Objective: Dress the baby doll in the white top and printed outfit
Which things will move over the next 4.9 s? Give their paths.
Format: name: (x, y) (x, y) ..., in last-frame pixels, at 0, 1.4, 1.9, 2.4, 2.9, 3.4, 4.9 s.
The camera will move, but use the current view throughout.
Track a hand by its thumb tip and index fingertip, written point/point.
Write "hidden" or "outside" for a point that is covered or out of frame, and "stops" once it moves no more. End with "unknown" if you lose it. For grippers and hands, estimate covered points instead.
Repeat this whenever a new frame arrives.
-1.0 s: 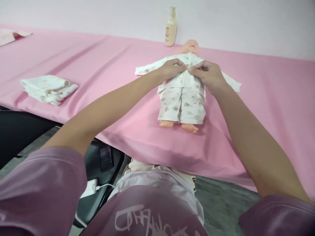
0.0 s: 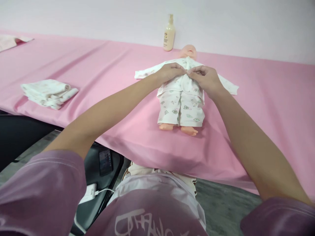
right hand: (186, 72)/(189, 73) (188, 73)/(197, 74) (189, 73)/(195, 75) (189, 68)/(194, 74) (188, 72)/(193, 74) (190, 67)/(197, 72) (189, 61)/(192, 68)

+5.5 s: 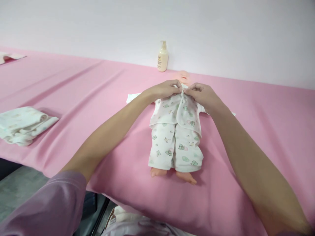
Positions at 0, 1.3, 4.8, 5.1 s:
left hand: (180, 93)/(180, 92) (185, 84)/(174, 85) unknown
right hand: (183, 92)/(187, 93) (182, 86)/(183, 85) (182, 86)/(184, 89) (184, 86)/(186, 87)

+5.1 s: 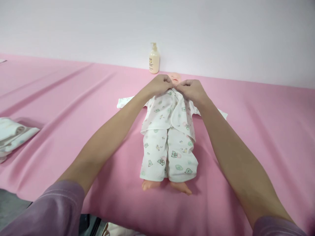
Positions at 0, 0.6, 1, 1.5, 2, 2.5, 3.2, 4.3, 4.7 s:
white printed baby pants: (168, 152) (168, 152) (168, 152) (168, 152) (168, 152) (168, 152) (168, 152) (168, 152) (169, 136)
left hand: (172, 88)/(170, 87) (172, 84)/(172, 86) (178, 92)/(169, 88) (140, 89)/(136, 92) (143, 120)/(136, 113) (133, 115)/(128, 117) (123, 104)/(121, 99) (159, 86)/(159, 88) (168, 103)/(157, 94)
right hand: (175, 88)/(178, 90) (170, 90)/(176, 87) (177, 90)/(182, 91) (205, 101)/(208, 101) (199, 128)/(207, 121) (202, 128)/(208, 132) (224, 120)/(230, 121) (184, 91)/(182, 89) (173, 100)/(184, 97)

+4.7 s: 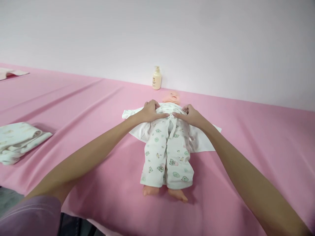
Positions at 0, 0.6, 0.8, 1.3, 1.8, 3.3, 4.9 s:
white printed baby pants: (168, 146) (168, 149) (166, 154) (165, 160) (165, 167) (165, 177) outside
left hand: (168, 116)/(158, 108) (168, 122)/(161, 115) (168, 126)/(153, 122) (159, 144)/(152, 131) (159, 155)/(151, 138) (156, 189)/(147, 157) outside
right hand: (172, 114)/(182, 111) (174, 132)/(182, 122) (173, 132)/(181, 126) (169, 149)/(182, 138) (172, 163)/(185, 143) (171, 197)/(183, 162) outside

